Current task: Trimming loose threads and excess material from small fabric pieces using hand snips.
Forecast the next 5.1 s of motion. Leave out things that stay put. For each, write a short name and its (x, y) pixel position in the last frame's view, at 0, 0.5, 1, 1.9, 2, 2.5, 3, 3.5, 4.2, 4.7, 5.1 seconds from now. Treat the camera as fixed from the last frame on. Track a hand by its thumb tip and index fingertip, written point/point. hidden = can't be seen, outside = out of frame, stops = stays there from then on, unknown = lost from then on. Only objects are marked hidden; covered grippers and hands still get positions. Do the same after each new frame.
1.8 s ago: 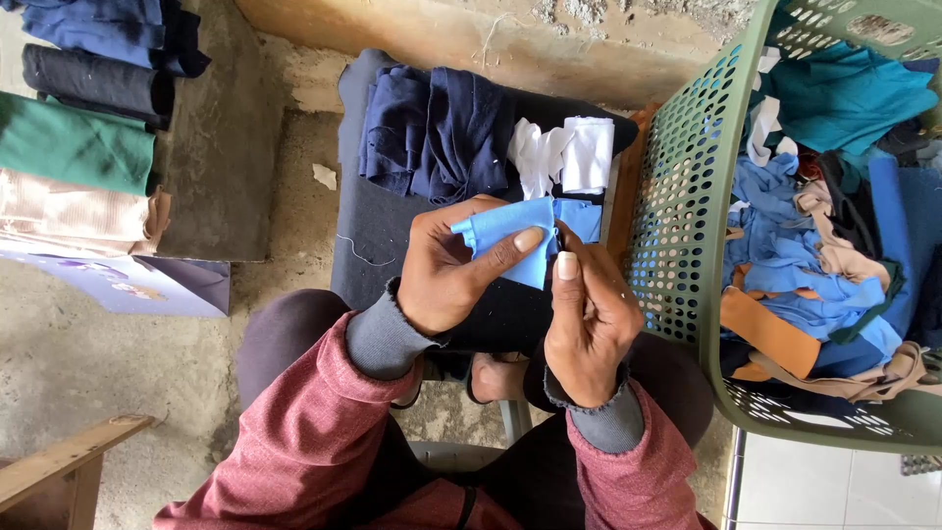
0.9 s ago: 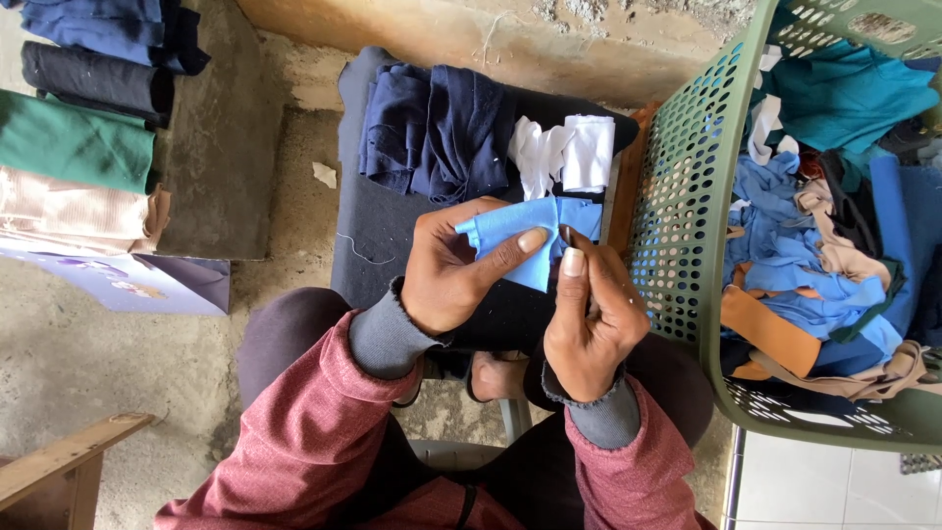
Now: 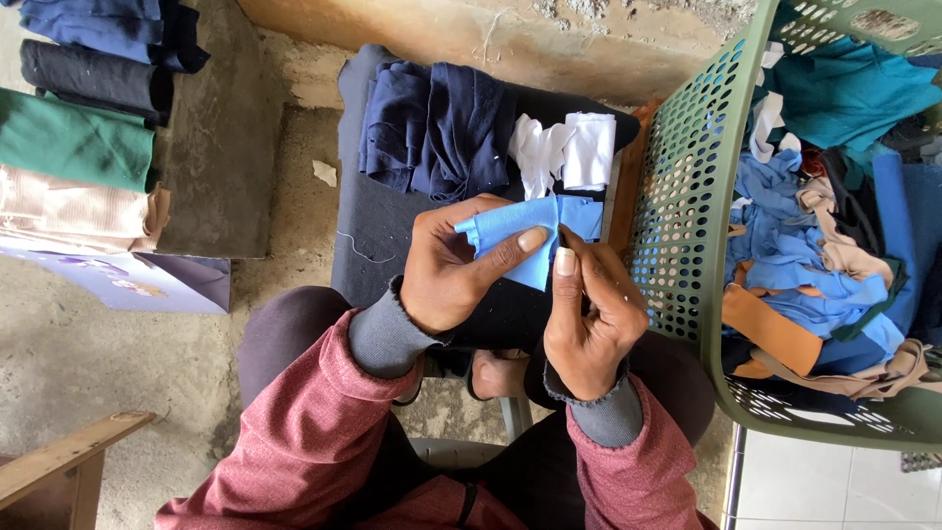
metal thread snips: (562, 241) (566, 238) (550, 244) (546, 243) (545, 243) (546, 242) (544, 240) (556, 238) (609, 247) (612, 251) (732, 232)
small folded light blue fabric piece: (514, 237) (512, 235) (495, 219) (495, 224) (495, 225) (494, 222) (494, 225) (491, 219) (517, 226) (522, 230) (513, 227)
left hand: (537, 238)/(534, 229) (536, 236)/(533, 227) (518, 213)/(509, 201) (520, 218)/(507, 202) (522, 218)/(508, 203) (520, 216)/(507, 200) (523, 217)/(506, 202) (519, 209)/(504, 196) (503, 211)/(512, 195) (523, 227)/(525, 201) (527, 231)/(511, 224)
right hand: (568, 249)/(560, 221) (578, 250)/(569, 225) (559, 255)/(557, 234) (554, 254)/(550, 233) (554, 254)/(549, 236) (555, 255)/(552, 232) (553, 251)/(547, 233) (560, 251)/(561, 225) (561, 240)/(565, 250) (562, 239)/(570, 237) (688, 212)/(695, 222)

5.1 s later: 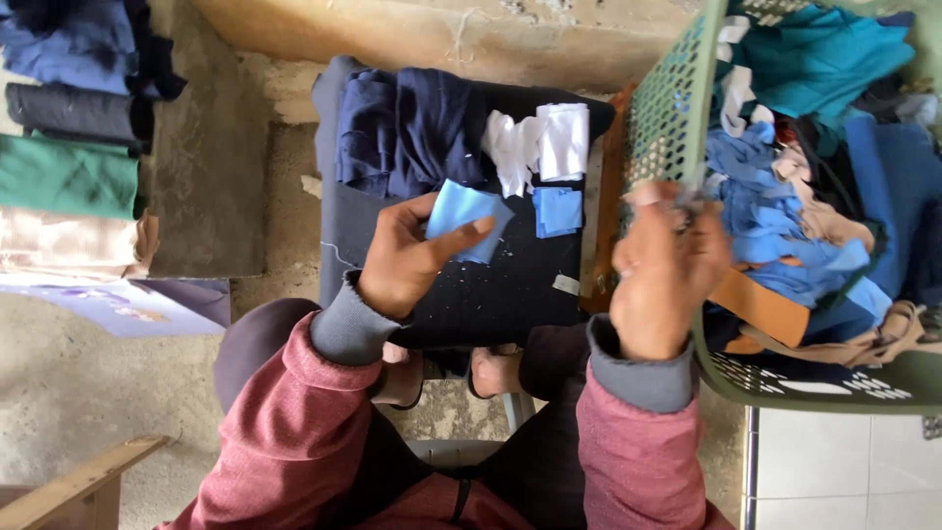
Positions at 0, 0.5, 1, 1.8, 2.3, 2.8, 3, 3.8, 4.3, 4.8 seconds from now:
metal thread snips: (686, 209) (783, 203) (777, 207) (775, 208) (871, 279) (868, 283) (877, 287) (916, 276) outside outside
small folded light blue fabric piece: (468, 222) (543, 216) (564, 210) stops
long light blue fabric scrap: (807, 269) (807, 269) (807, 269) (807, 269) (807, 269) (815, 254) (904, 241) outside outside outside
left hand: (489, 225)/(474, 220) (545, 221)/(535, 201) (568, 197)/(561, 177) (576, 238)/(578, 204) (786, 210)/(793, 181) (846, 225)/(841, 213) outside/(936, 194) outside (870, 251)/(895, 201) outside
right hand: (642, 193)/(649, 202) (740, 189)/(742, 195) (741, 193)/(734, 195) (735, 196)/(731, 198) (863, 242)/(833, 258) (843, 248)/(829, 262) (861, 258)/(832, 272) (880, 236)/(898, 239) outside (853, 214)/(904, 113)

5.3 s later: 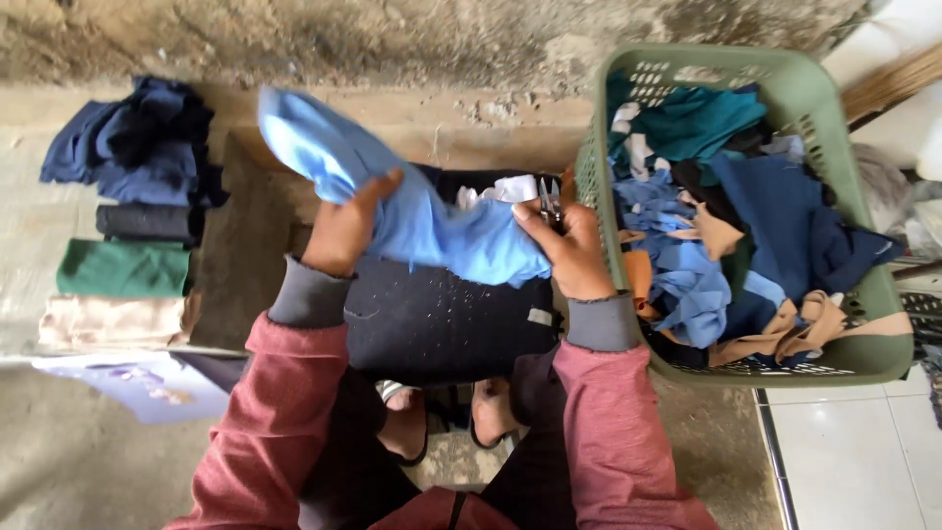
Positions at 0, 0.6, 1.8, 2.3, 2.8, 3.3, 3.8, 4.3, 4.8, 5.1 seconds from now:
metal thread snips: (551, 206) (491, 221) (522, 238) (534, 235) (522, 264) (537, 243) (536, 242) (529, 242) (529, 241) (498, 248)
long light blue fabric scrap: (405, 213) (417, 272) (409, 259) (416, 273) (415, 294) (430, 276) (437, 277) (417, 277) (400, 276) (402, 273)
left hand: (392, 185)/(388, 160) (390, 279)/(379, 262) (371, 220)/(383, 255) (405, 242)/(397, 251) (459, 269)/(481, 275) (441, 258)/(450, 264) (442, 273)/(442, 289) (422, 248)/(422, 258) (399, 227)/(405, 251) (400, 232)/(406, 257)
right hand: (510, 206)/(514, 207) (466, 231)/(468, 240) (484, 265)/(490, 246) (500, 234)/(501, 247) (483, 275)/(482, 271) (528, 258)/(502, 245) (492, 264)/(498, 244) (483, 264)/(491, 243) (483, 255)/(489, 241) (457, 254)/(460, 245)

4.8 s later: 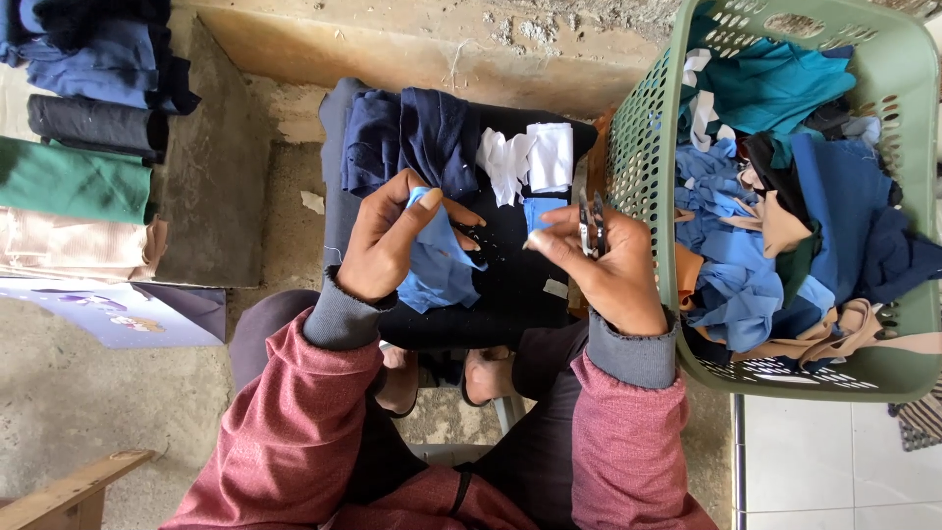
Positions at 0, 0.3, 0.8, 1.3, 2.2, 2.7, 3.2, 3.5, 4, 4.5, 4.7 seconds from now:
metal thread snips: (592, 227) (555, 233) (508, 228) (487, 202) (546, 184) (576, 189) (586, 198) (604, 201) (582, 207) (611, 211) (611, 210)
long light blue fabric scrap: (436, 262) (440, 260) (432, 251) (433, 232) (475, 238) (475, 220) (464, 226) (453, 216) (469, 223) (477, 230) (477, 231)
left hand: (436, 195)/(440, 226) (438, 202)/(442, 235) (410, 188)/(426, 213) (409, 163)/(414, 193) (521, 147)/(547, 138) (503, 142)/(510, 171) (511, 200)/(505, 195) (486, 161)/(480, 160) (496, 178)/(502, 191) (522, 219)/(522, 222) (522, 218)/(522, 224)
right hand: (531, 237)/(539, 219) (504, 235)/(505, 222) (456, 251)/(458, 225) (434, 209)/(444, 184) (497, 186)/(510, 140) (522, 196)/(516, 183) (526, 211)/(531, 181) (540, 213)/(546, 185) (522, 218)/(525, 192) (545, 212)/(553, 192) (543, 213)/(553, 190)

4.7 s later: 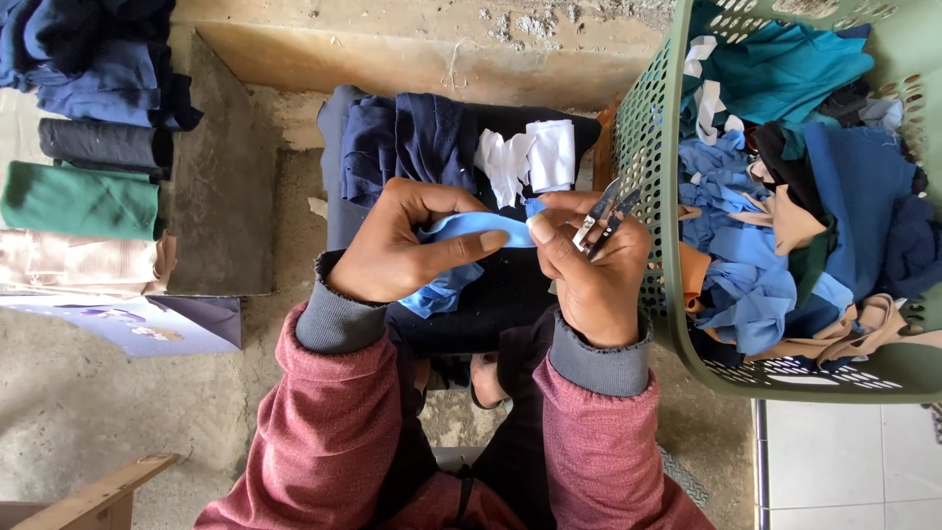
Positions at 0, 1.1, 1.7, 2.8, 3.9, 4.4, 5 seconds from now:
metal thread snips: (602, 219) (612, 218) (599, 225) (638, 207) (561, 208) (556, 224) (609, 226)
long light blue fabric scrap: (462, 247) (452, 242) (450, 243) (455, 243) (449, 254) (446, 251) (485, 232)
left hand: (504, 236)/(504, 241) (486, 213)/(492, 217) (499, 229)/(500, 217) (474, 238)/(484, 239) (479, 213)/(494, 208) (484, 197)/(492, 183) (503, 243)/(485, 223)
right hand: (532, 225)/(541, 201) (535, 230)/(556, 200) (514, 233)/(542, 206) (567, 196)/(582, 189) (523, 215)/(519, 214) (491, 215)/(500, 214) (564, 206)/(566, 209)

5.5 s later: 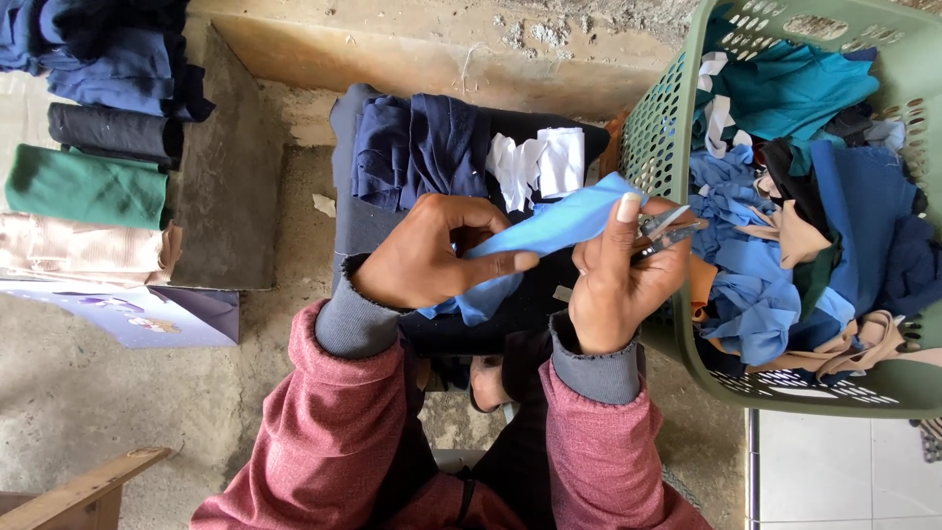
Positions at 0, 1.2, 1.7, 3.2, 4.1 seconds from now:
metal thread snips: (659, 233) (568, 232) (569, 243) (570, 243) (585, 245)
long light blue fabric scrap: (527, 240) (475, 246) (471, 232) (462, 231) (456, 221)
left hand: (528, 261)/(515, 255) (494, 194)/(506, 207) (471, 169)/(483, 175) (481, 187)/(454, 208) (436, 158)/(423, 174)
right hand: (627, 207)/(624, 210) (502, 245)/(516, 233) (496, 257)/(517, 258) (505, 246)/(523, 240) (515, 233)/(544, 245)

